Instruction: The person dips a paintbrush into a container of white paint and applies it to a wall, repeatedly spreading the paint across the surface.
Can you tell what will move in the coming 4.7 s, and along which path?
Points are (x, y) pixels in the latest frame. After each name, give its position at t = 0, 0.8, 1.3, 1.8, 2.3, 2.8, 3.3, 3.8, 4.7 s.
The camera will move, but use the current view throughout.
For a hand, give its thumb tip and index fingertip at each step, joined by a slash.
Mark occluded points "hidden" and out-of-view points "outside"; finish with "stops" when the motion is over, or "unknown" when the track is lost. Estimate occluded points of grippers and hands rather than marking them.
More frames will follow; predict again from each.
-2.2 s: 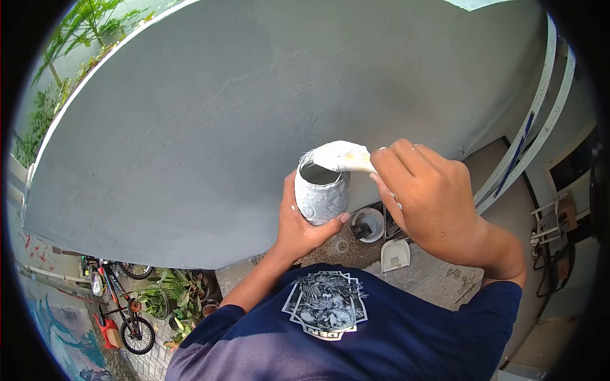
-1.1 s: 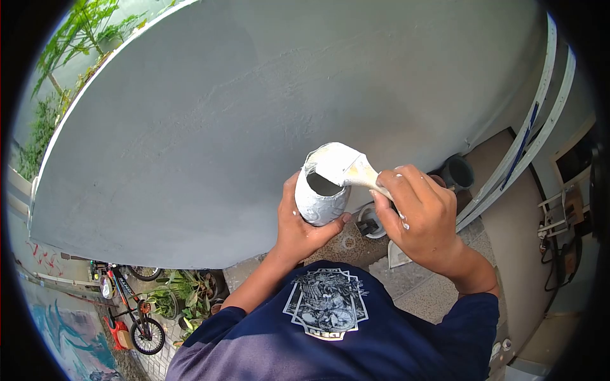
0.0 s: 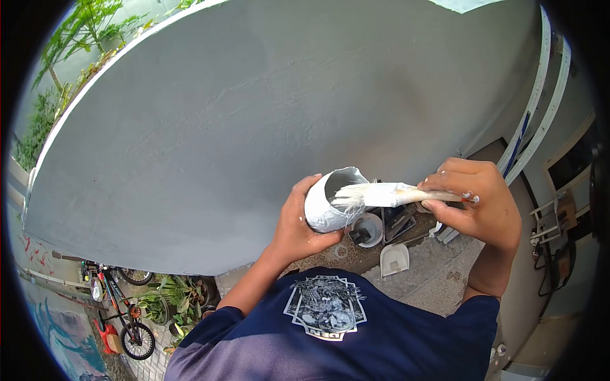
white paint-coated plastic container: (334, 200) (344, 207) (313, 214) (243, 233) (240, 233) (236, 233) (228, 235) (228, 236) hidden
wooden-handled paintbrush: (393, 194) (402, 199) (421, 169) (327, 214) (338, 175) (293, 49) outside (218, 17) (250, 61)
left hand: (344, 229)/(321, 175) (345, 232)/(329, 183) (326, 242)/(297, 194) (266, 253)/(246, 227) (254, 262)/(233, 215) (242, 264)/(232, 211) (237, 266)/(224, 213) (236, 267)/(222, 216) unknown
right hand: (436, 200)/(433, 183) (458, 195)/(452, 179) (449, 179)/(445, 177) (336, 230)/(333, 230) (348, 202)/(354, 192) (321, 67)/(340, 64) outside (236, 44)/(267, 33) (265, 90)/(289, 80)

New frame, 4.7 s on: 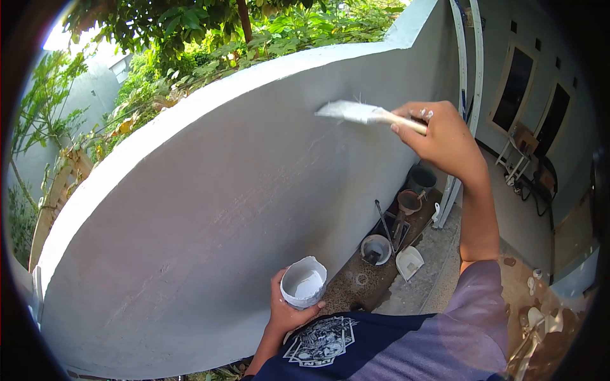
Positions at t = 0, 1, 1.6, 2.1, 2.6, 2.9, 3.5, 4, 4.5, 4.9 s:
white paint-coated plastic container: hidden hidden (295, 283) (311, 275) (327, 268) (337, 263) (318, 278) (291, 301) (286, 299) (293, 294)
wooden-handled paintbrush: (367, 114) (354, 87) (371, 74) (376, 128) (372, 50) (379, 18) (362, 181) (383, 59) (356, 213) (391, 74)
right hand: (396, 130)/(395, 124) (383, 111)/(385, 98) (395, 88)/(393, 77) (399, 135)/(397, 127) (394, 48)/(392, 43) (406, 18)/(404, 15) (376, 193)/(375, 183) (398, 84)/(399, 76) (371, 219)/(369, 210) (404, 97)/(406, 87)

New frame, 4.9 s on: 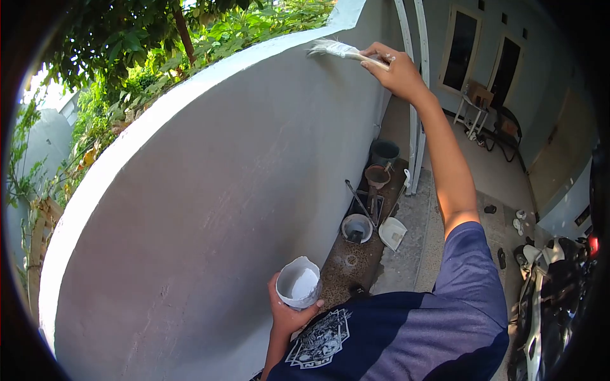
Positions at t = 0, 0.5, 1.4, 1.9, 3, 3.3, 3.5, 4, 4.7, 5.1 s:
white paint-coated plastic container: (298, 283) (307, 273) (301, 284) (290, 302) (290, 301) (292, 294) (294, 293) (300, 288) (339, 253) (358, 233)
wooden-handled paintbrush: (345, 51) (334, 191) (311, 144) (298, 34) (306, 142) (316, 240) (315, 192) (319, 163) (334, 85) (337, 210)
left hand: (324, 301)/(283, 271) (331, 293)/(294, 260) (327, 302)/(287, 272) (319, 318)/(275, 289) (316, 318)/(276, 290) (316, 314)/(278, 282) (319, 313)/(281, 280) (324, 307)/(287, 274) unknown
right hand: (361, 70)/(360, 62) (352, 191)/(345, 183) (338, 145)/(327, 138) (336, 73)/(328, 58) (326, 166)/(322, 153) (331, 247)/(324, 239) (332, 200)/(323, 193) (331, 180)/(328, 171) (353, 101)/(350, 99) (346, 213)/(346, 211)

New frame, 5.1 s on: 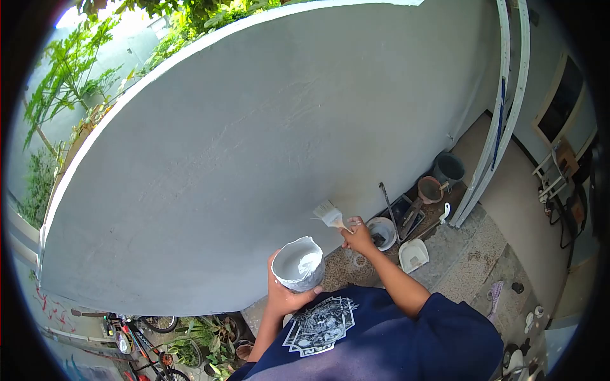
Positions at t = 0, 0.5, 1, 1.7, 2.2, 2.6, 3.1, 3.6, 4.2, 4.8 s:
white paint-coated plastic container: (298, 265) (303, 263) (302, 260) (305, 255) (308, 253) (308, 250) (302, 248) (308, 245) (303, 245) (266, 248)
wooden-handled paintbrush: (334, 218) (325, 174) (321, 201) (314, 144) (326, 215) (324, 131) (327, 203) (322, 189) (328, 149) (322, 159)
left hand: (320, 290)/(288, 249) (328, 283)/(298, 249) (330, 284)/(293, 249) (334, 277)/(298, 241) (335, 275)/(299, 241) (333, 273)/(297, 237) (328, 268)/(300, 237) (331, 269)/(296, 232) (326, 267)/(304, 235) (284, 276)/(270, 236)
right hand: (340, 226)/(344, 223) (334, 186)/(334, 190) (326, 209)/(323, 219) (325, 159)/(325, 178) (329, 221)/(332, 231) (334, 153)/(331, 174) (333, 211)/(334, 225) (328, 202)/(330, 215) (336, 169)/(335, 189) (329, 179)/(327, 196)

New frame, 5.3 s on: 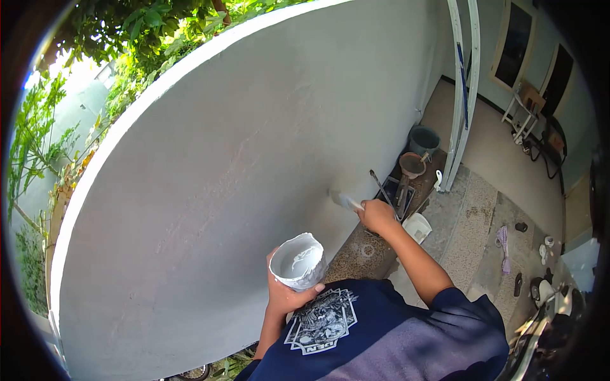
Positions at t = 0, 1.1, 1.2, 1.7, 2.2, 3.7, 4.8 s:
white paint-coated plastic container: (298, 262) (315, 257) (318, 257) (328, 254) (334, 255) (343, 260) (324, 268)
wooden-handled paintbrush: (350, 203) (362, 74) (332, 126) (333, 167) (327, 176) (332, 173) (321, 146)
left hand: (322, 288)/(288, 246) (343, 278)/(310, 241) (344, 278)/(313, 242) (356, 268)/(320, 241) (363, 272)/(320, 246) (373, 276)/(337, 247) (351, 290)/(311, 252)
right hand: (354, 205)/(360, 204) (362, 114)/(367, 122) (346, 149)/(353, 154) (355, 176)/(359, 182) (346, 185)/(350, 190) (349, 180)/(353, 184) (341, 156)/(351, 164)

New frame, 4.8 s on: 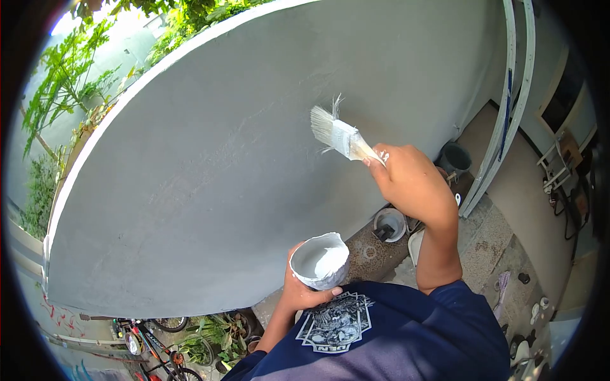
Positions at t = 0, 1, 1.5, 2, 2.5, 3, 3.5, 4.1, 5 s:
white paint-coated plastic container: (319, 262) (274, 261) (257, 257) (274, 256) (289, 254) (300, 275) (270, 282) (250, 290) (264, 283)
wooden-handled paintbrush: (347, 140) (339, 155) (323, 153) (341, 143) (329, 187) (283, 162) (302, 162) (307, 137) (363, 145)
left hand: (339, 291)/(312, 242) (278, 293)/(274, 240) (265, 290)/(259, 241) (283, 288)/(273, 236) (304, 287)/(285, 236) (317, 306)/(292, 253) (285, 311)/(264, 260) (257, 320)/(248, 272) (279, 312)/(261, 268)
right hand: (364, 155)/(373, 166) (352, 170)/(350, 190) (349, 165)/(345, 182) (355, 155)/(351, 175) (337, 195)/(339, 212) (308, 189)/(324, 204) (311, 190)/(328, 201) (319, 159)/(316, 177) (357, 173)/(351, 189)

